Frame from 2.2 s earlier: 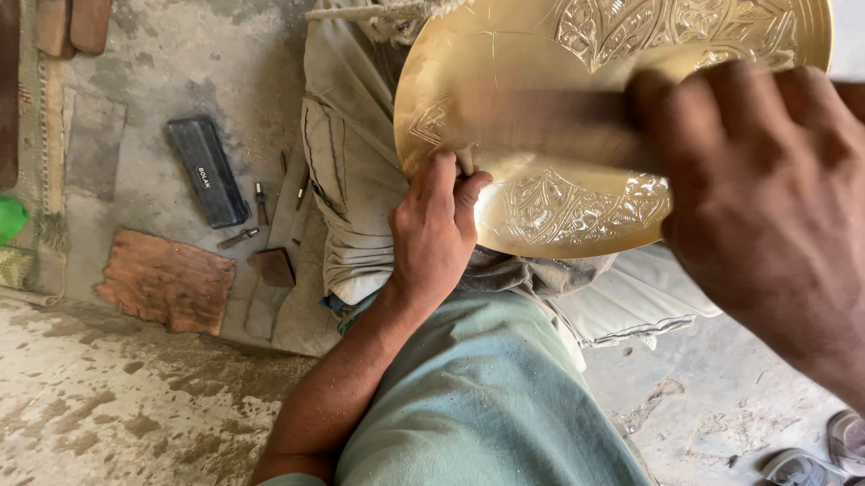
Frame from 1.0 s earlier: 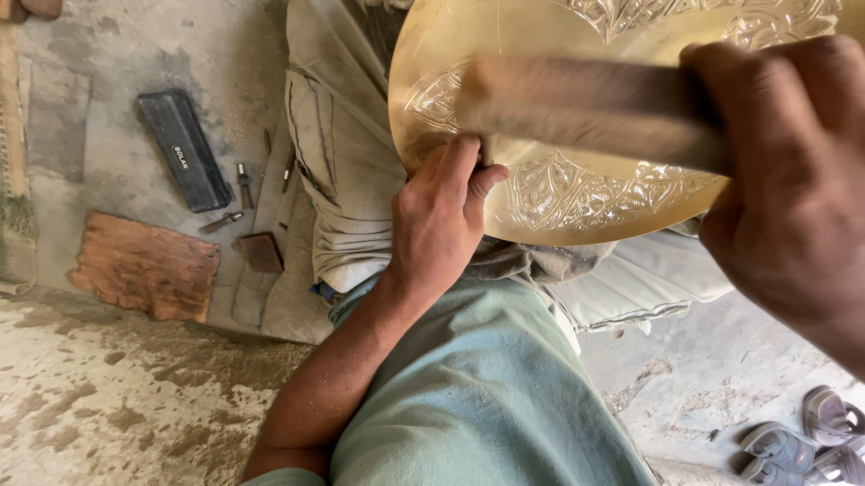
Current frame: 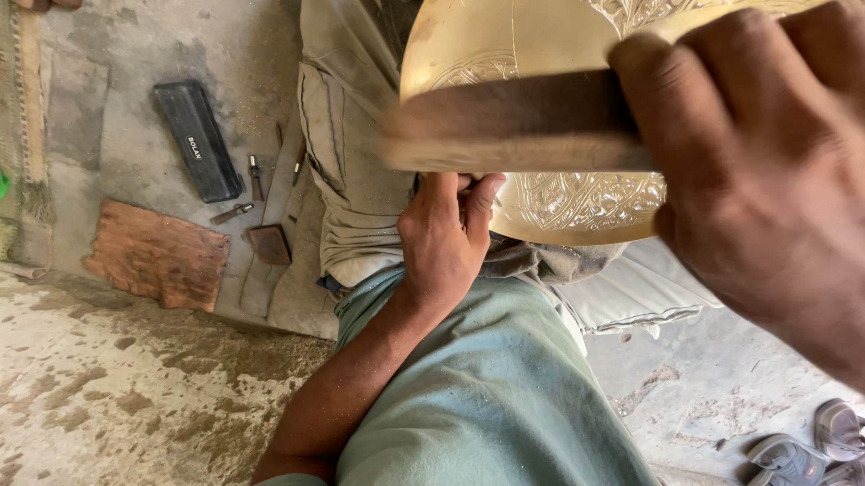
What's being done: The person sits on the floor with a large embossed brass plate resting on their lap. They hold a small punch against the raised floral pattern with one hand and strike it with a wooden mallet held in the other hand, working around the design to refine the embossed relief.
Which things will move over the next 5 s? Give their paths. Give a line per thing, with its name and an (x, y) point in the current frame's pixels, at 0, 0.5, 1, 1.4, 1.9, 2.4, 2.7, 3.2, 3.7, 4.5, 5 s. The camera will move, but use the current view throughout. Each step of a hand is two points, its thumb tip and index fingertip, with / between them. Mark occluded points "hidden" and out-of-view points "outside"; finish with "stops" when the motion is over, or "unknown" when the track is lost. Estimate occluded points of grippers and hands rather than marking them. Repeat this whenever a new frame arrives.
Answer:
embossed brass plate: (622, 57) (622, 57) (622, 57) (622, 57) (622, 57) (622, 57) (622, 57) (622, 57) (622, 57) (574, 136) (546, 119)
wooden mallet bar: (574, 124) (527, 130) (628, 119) (561, 92) (557, 134) (533, 170) (532, 177) (518, 203) outside (519, 307) (519, 307)
small wooden-handled punch: (476, 178) (472, 196) (489, 165) (486, 178) (484, 197) hidden hidden hidden (298, 156) outside hidden
left hand: (501, 178)/(473, 168) (499, 193)/(470, 188) (516, 181)/(489, 180) (514, 190)/(489, 192) (513, 204)/(489, 208) (505, 214)/(488, 204) (509, 213)/(497, 211) (516, 228)/(503, 221) (321, 146)/(289, 139) (464, 4)/outside unknown
right hand: (676, 133)/(668, 57) (633, 146)/(672, 107) (689, 104)/(692, 65) (651, 146)/(683, 107) (606, 109)/(618, 55) (591, 140)/(579, 90) (587, 147)/(576, 92) (597, 139)/(583, 86) (798, 234)/outside (614, 269)/(670, 244) (650, 246)/(735, 193)

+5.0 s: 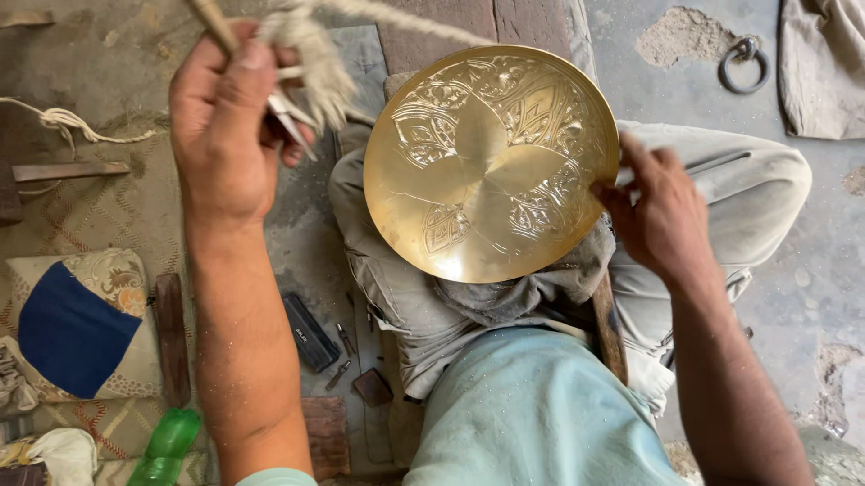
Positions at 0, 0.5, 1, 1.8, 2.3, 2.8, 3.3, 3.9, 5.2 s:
embossed brass plate: (491, 163) (485, 142) stops
wooden mallet bar: (608, 324) (608, 324) (608, 324) (608, 324) (661, 291) (652, 157) (558, 168) (684, 229) (718, 238)
small wooden-handled punch: (257, 74) (296, 127) (328, 176) (368, 238) (488, 193) (498, 192) (503, 189) (552, 185) (555, 192)
white rope: (345, 20) (410, 78) (466, 96) (448, 93) stops
left hand: (259, 46)/(281, 49) (324, 117)/(295, 124) (332, 168)/(335, 163) (382, 237)/(358, 229) (508, 203)/(492, 183) (522, 199)/(502, 191) (521, 193)/(507, 190) (549, 206)/(554, 180) (542, 209)/(557, 182)
right hand: (595, 187)/(612, 130) (586, 15)/(566, 26) (624, 17)/(630, 13) (627, 236)/(645, 214) (653, 289)/(672, 241) (656, 172)/(674, 127) (625, 137)/(606, 102) (693, 227)/(698, 184) (680, 229)/(672, 196)

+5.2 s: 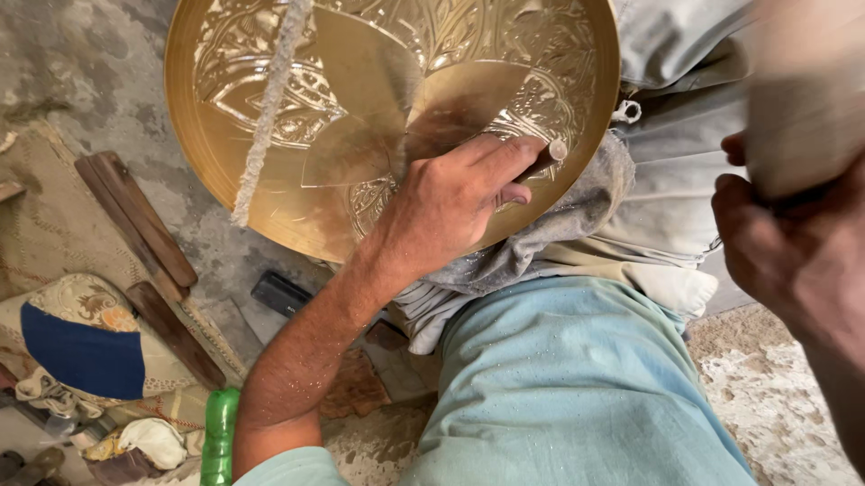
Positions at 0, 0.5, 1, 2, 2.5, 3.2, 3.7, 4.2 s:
wooden mallet bar: (804, 128) (678, 165) (769, 194) (526, 145) (530, 115) (584, 135) (498, 153) (614, 141)
small wooden-handled punch: (541, 161) (510, 181) (544, 175) (449, 187) (432, 197) (475, 187) (452, 198) (486, 182)
left hand: (524, 190)/(540, 147) (513, 198)/(517, 155) (518, 200)/(539, 160) (477, 197)/(449, 187) (464, 200)/(438, 198) (492, 199)/(462, 169) (482, 200)/(453, 191) (511, 197)/(486, 160)
right hand: (757, 184)/(747, 131) (747, 200)/(743, 137) (722, 214)/(739, 167) (682, 133)/(589, 73) (661, 115)/(577, 60) (737, 108)/(647, 62) (644, 107)/(540, 58) (763, 133)/(687, 77)

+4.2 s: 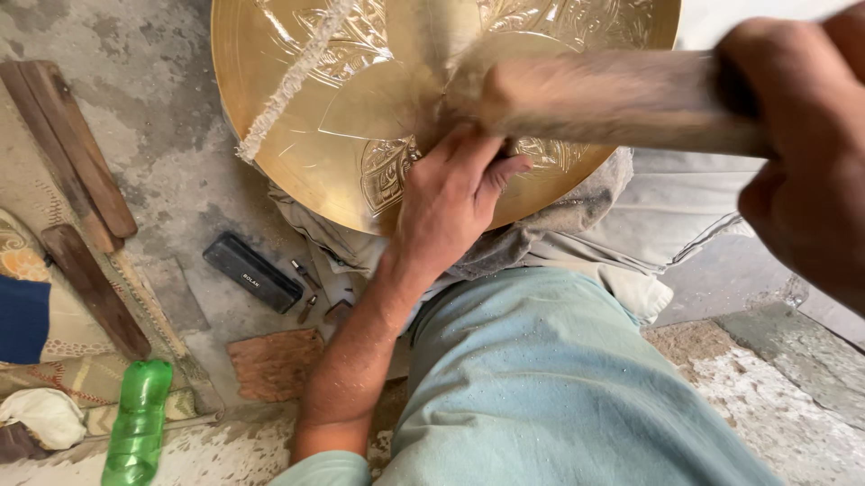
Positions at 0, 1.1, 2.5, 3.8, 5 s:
wooden mallet bar: (669, 101) (753, 131) (587, 51) (753, 234) (721, 227)
small wooden-handled punch: (510, 143) (541, 139) (480, 138) (591, 175) (567, 192)
left hand: (531, 162)/(514, 120) (540, 166)/(541, 130) (508, 147)/(474, 120) (547, 168)/(582, 155) (526, 196)/(559, 178)
right hand: (783, 124)/(735, 57) (762, 173)/(784, 99) (701, 31)/outside (689, 240)/(768, 202) (660, 261)/(690, 224)

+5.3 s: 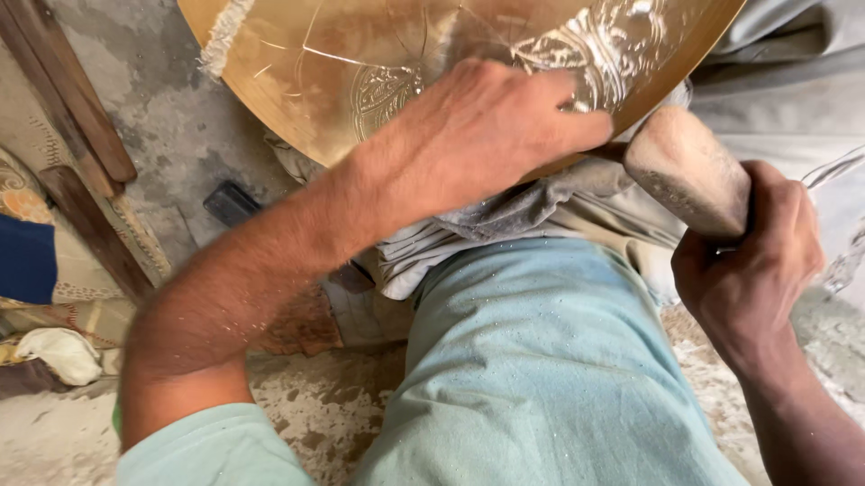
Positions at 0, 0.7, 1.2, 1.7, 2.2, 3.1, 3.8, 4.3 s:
wooden mallet bar: (703, 186) outside outside (750, 89) (860, 180) outside (787, 145) outside
small wooden-handled punch: (601, 151) (423, 115) (498, 99) (584, 82) (607, 82) (511, 74) (613, 56) (651, 70)
left hand: (560, 128)/(585, 117) (466, 107)/(434, 111) (498, 110)/(472, 96) (549, 104)/(572, 59) (542, 100)/(611, 49) (537, 93)/(522, 46) (583, 91)/(631, 21) (584, 77)/(658, 42)
right hand: (709, 216)/(746, 175) (711, 6)/outside outside (805, 147)/(835, 83) (778, 185)/outside outside (812, 205)/(853, 139) (833, 166)/outside

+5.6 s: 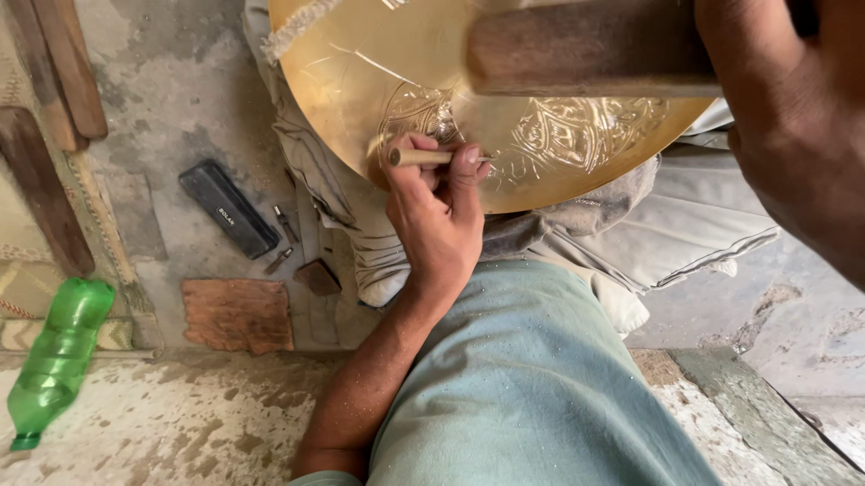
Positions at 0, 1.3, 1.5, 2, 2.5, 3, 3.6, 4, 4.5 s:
wooden mallet bar: (649, 47) (749, 127) (686, 191) (831, 192) (620, 87) (528, 47) (698, 25) (820, 112) (778, 133)
small wooden-handled punch: (439, 158) (578, 125) (594, 154) (571, 124) (455, 153) (447, 149) (506, 119) (590, 120) (553, 96)
left hand: (469, 146)/(440, 146) (544, 145)/(582, 111) (558, 159)/(609, 152) (540, 155)/(570, 107) (488, 139)/(457, 117) (486, 141)/(454, 132) (532, 131)/(508, 103) (553, 122)/(586, 101) (566, 129)/(565, 80)
right hand: (736, 55)/outside (782, 194)/(784, 131) (727, 236)/(744, 191) (776, 202)/(835, 135) (747, 98)/(684, 4) (732, 29)/outside (818, 53)/outside (822, 164)/(820, 114) (846, 188)/outside

